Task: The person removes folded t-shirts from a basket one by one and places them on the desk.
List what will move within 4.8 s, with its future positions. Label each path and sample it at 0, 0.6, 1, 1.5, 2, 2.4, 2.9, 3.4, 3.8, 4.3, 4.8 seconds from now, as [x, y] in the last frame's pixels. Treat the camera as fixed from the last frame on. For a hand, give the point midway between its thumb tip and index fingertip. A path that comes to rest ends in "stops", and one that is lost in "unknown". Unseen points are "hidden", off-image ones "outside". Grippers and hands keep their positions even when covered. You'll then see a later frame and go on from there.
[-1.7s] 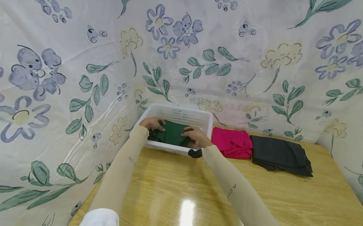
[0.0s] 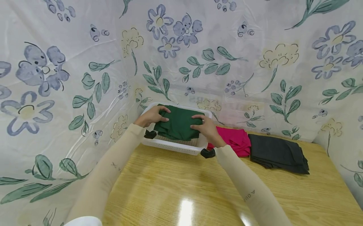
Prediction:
folded dark green t-shirt: [179, 123] [184, 122] [190, 124] [197, 125] [207, 128] [218, 132] [232, 142] [244, 153] [248, 160] [251, 169] [249, 171]
left hand: [161, 116] [165, 116] [170, 116] [177, 118] [187, 121] [197, 126] [210, 135] [221, 145] [225, 153] [228, 162] [226, 164]
right hand: [182, 122] [187, 121] [193, 123] [201, 124] [212, 128] [223, 132] [237, 142] [249, 153] [252, 159] [254, 167] [253, 170]

